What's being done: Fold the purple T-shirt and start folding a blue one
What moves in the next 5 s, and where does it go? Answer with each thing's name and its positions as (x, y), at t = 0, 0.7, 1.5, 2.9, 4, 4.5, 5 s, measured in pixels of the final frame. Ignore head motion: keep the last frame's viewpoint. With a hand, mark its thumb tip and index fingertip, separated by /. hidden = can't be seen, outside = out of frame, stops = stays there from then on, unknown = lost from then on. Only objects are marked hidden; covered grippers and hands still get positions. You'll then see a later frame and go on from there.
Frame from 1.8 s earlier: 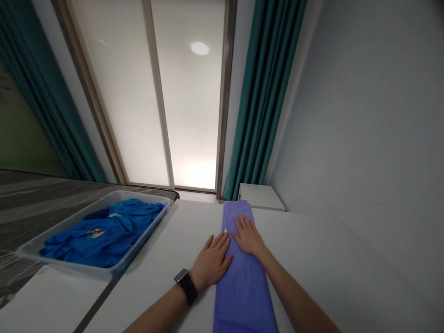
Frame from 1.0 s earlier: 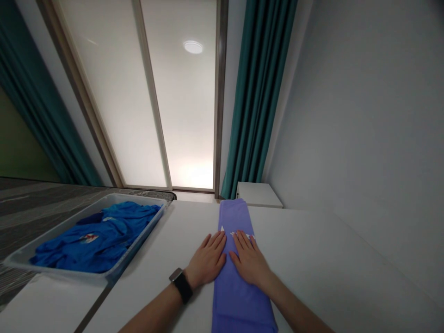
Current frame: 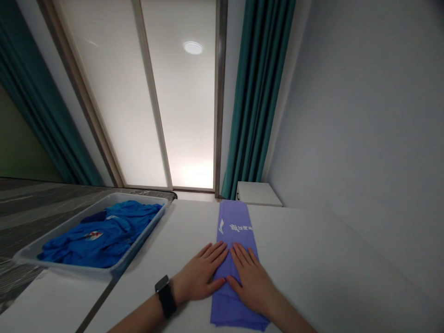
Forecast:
purple T-shirt: (237, 252) (236, 254) (236, 247) (236, 243) (236, 239) (235, 242) (234, 251)
left hand: (224, 282)/(232, 251) (229, 332)/(234, 312) (227, 288)/(233, 294) (227, 241)/(227, 237) (223, 245)/(229, 232) (236, 272)/(238, 249) (239, 297)/(242, 259)
right hand: (227, 276)/(230, 249) (238, 329)/(236, 309) (245, 284)/(242, 287) (246, 244)/(243, 249) (246, 235)/(245, 236) (248, 240)/(243, 238) (248, 246)/(241, 245)

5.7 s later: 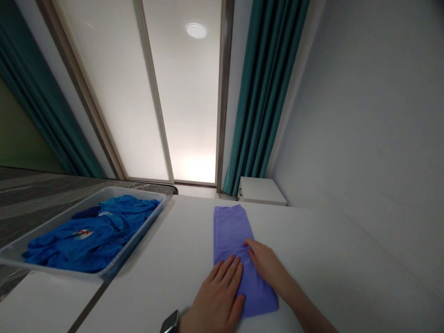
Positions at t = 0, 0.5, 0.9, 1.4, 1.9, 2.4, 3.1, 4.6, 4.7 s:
left hand: (241, 297)/(246, 263) (235, 293)/(238, 260) (237, 291)/(239, 259) (223, 279)/(232, 255) (222, 279)/(230, 254) (211, 257)/(218, 254) (230, 278)/(238, 254) outside/(242, 292) outside/(241, 298)
right hand: (250, 248)/(242, 246) (261, 247)/(252, 239) (240, 278)/(236, 256) (241, 284)/(240, 258) (247, 282)/(243, 258) (260, 255)/(254, 245) (263, 259)/(252, 247) (248, 316)/(237, 277) (251, 331)/(235, 290)

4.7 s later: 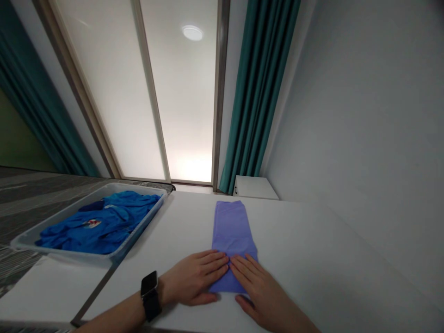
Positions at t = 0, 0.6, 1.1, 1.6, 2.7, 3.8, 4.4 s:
purple T-shirt: (234, 244) (233, 244) (233, 246) (233, 252) (241, 249) stops
left hand: (217, 304)/(234, 270) (220, 282)/(230, 273) (219, 295)/(234, 274) (212, 277)/(224, 264) (216, 257)/(221, 245) (216, 265)/(221, 246) (224, 221)/(227, 222)
right hand: (242, 297)/(229, 266) (238, 293)/(228, 270) (239, 292)/(229, 266) (248, 294)/(240, 294) (235, 230)/(238, 232) (230, 224)/(231, 229) (242, 221)/(240, 225)

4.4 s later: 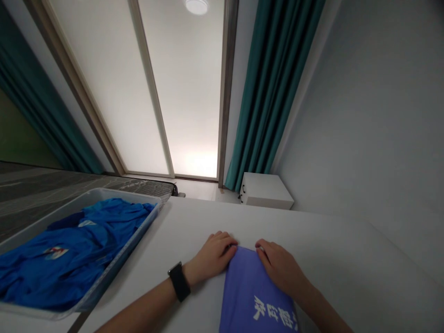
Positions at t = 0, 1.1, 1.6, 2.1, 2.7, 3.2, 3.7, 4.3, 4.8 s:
purple T-shirt: (258, 294) (271, 296) (266, 297) (273, 295) (273, 295) (269, 293) (267, 289) (264, 286) (253, 282)
left hand: (236, 249)/(239, 248) (238, 254)/(236, 260) (229, 246)/(231, 252) (237, 257)/(232, 265) (238, 257)/(232, 265) (231, 248)/(232, 261) (235, 250)/(230, 263) (262, 298)/(260, 265) (251, 289)/(255, 266)
right hand: (259, 247)/(256, 250) (250, 281)/(243, 258) (262, 265)/(253, 249) (271, 242)/(270, 247) (270, 243)/(271, 247) (267, 242)/(266, 249) (267, 241)/(266, 246) (266, 242)/(265, 248) (269, 253)/(271, 262)

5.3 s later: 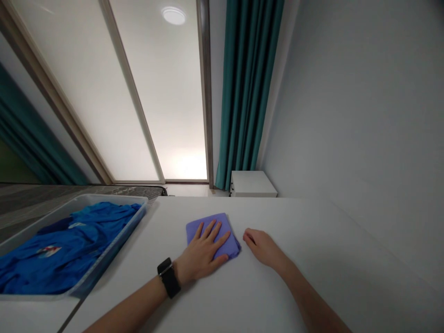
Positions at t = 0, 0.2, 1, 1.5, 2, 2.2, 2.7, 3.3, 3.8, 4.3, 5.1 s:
left hand: (227, 258)/(230, 234) (221, 254)/(230, 238) (226, 257)/(227, 256) (229, 241)/(228, 222) (237, 250)/(231, 225) (217, 236)/(217, 218) (211, 240)/(212, 223) (198, 234)/(202, 220) (200, 248)/(203, 225) (192, 258)/(195, 259) (182, 272)/(180, 277)
right hand: (244, 236)/(243, 242) (241, 241)/(236, 246) (239, 253)/(238, 259) (241, 246)/(236, 248) (242, 242)/(236, 245) (245, 234)/(237, 232) (214, 231)/(214, 218) (212, 235)/(216, 219) stops

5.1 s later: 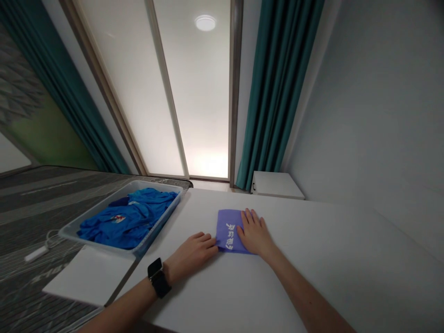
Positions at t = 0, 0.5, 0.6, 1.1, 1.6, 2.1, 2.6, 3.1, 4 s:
left hand: (214, 252)/(213, 256) (218, 247)/(216, 251) (216, 248)/(215, 252) (213, 232)/(215, 229) (210, 236)/(215, 231) (210, 239)/(217, 233) (242, 227)/(246, 213) (246, 237)/(248, 218) (212, 231)/(216, 214)
right hand: (239, 227)/(242, 213) (239, 227)/(242, 213) (239, 227)/(242, 213) (239, 227)/(243, 212) (239, 227)/(242, 213) (238, 226)/(242, 212) (257, 221)/(252, 210) (250, 229)/(249, 216) (258, 221)/(256, 212)

